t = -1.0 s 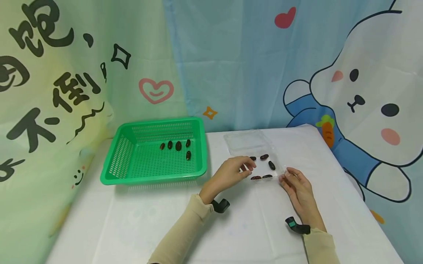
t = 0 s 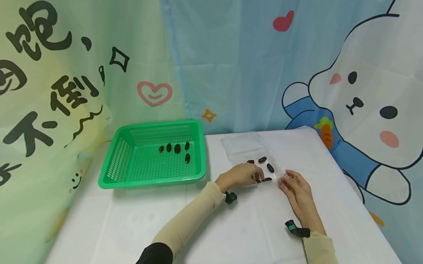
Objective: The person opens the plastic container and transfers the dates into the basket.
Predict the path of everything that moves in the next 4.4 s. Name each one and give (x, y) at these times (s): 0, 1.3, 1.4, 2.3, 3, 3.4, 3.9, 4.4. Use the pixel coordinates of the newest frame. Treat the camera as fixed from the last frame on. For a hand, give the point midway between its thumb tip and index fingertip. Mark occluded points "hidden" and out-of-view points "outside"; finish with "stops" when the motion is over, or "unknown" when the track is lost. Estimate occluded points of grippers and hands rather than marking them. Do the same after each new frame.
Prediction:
dark red date: (257, 178) (253, 163) (250, 161) (200, 140) (168, 133) (156, 137) (152, 146) (153, 149)
left hand: (263, 180) (259, 165) (255, 162) (207, 142) (174, 130) (162, 134) (160, 142) (160, 146)

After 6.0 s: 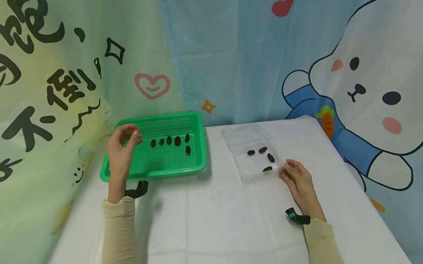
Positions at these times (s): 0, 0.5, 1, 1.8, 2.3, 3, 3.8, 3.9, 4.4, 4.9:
dark red date: (251, 153) (251, 153) (251, 153) (251, 153) (252, 156) (254, 160) (254, 164) (254, 162) (256, 153) (245, 139)
left hand: (146, 129) (192, 141) (235, 151) (259, 156) (260, 154) (259, 159) (258, 163) (258, 161) (262, 153) (251, 139)

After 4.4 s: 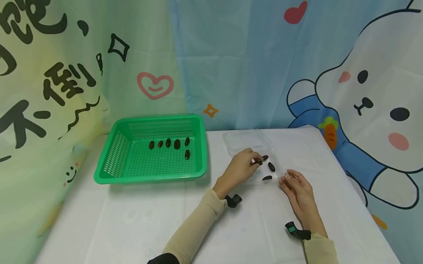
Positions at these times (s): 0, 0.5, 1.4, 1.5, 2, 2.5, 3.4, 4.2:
dark red date: (258, 161) (249, 146) (208, 133) (202, 131) (188, 134) (180, 140) (178, 154) (178, 156)
left hand: (265, 162) (255, 146) (213, 131) (207, 130) (192, 133) (187, 138) (184, 152) (186, 154)

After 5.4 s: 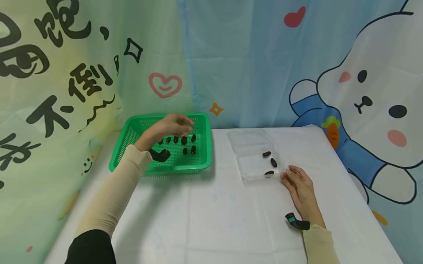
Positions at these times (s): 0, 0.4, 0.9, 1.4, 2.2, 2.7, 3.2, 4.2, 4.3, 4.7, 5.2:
dark red date: (269, 172) (269, 172) (269, 172) (269, 172) (271, 172) (270, 173) (270, 173) (262, 148) (257, 144) (229, 128) (196, 124)
left hand: (198, 128) (214, 131) (241, 147) (263, 163) (275, 170) (274, 172) (274, 172) (269, 148) (263, 144) (234, 128) (202, 123)

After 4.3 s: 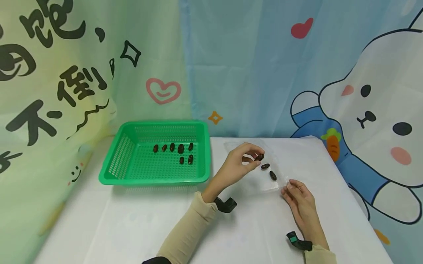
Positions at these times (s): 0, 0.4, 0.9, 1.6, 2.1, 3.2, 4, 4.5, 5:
dark red date: (260, 157) (230, 140) (195, 133) (192, 140) (182, 146) (173, 158) stops
left hand: (265, 157) (236, 140) (202, 132) (197, 138) (187, 144) (181, 156) (177, 152) (183, 138) (202, 135)

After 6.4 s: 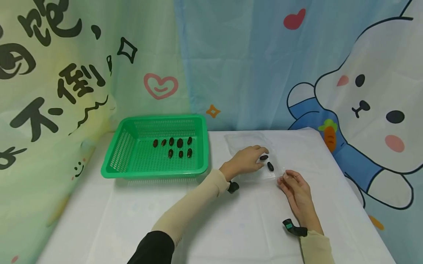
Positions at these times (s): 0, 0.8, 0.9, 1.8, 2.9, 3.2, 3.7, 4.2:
dark red date: (264, 157) (266, 161) (266, 162) (267, 159) (245, 145) (232, 144) (206, 143) (182, 142)
left hand: (270, 157) (270, 161) (271, 161) (270, 157) (250, 145) (237, 145) (210, 142) (186, 142)

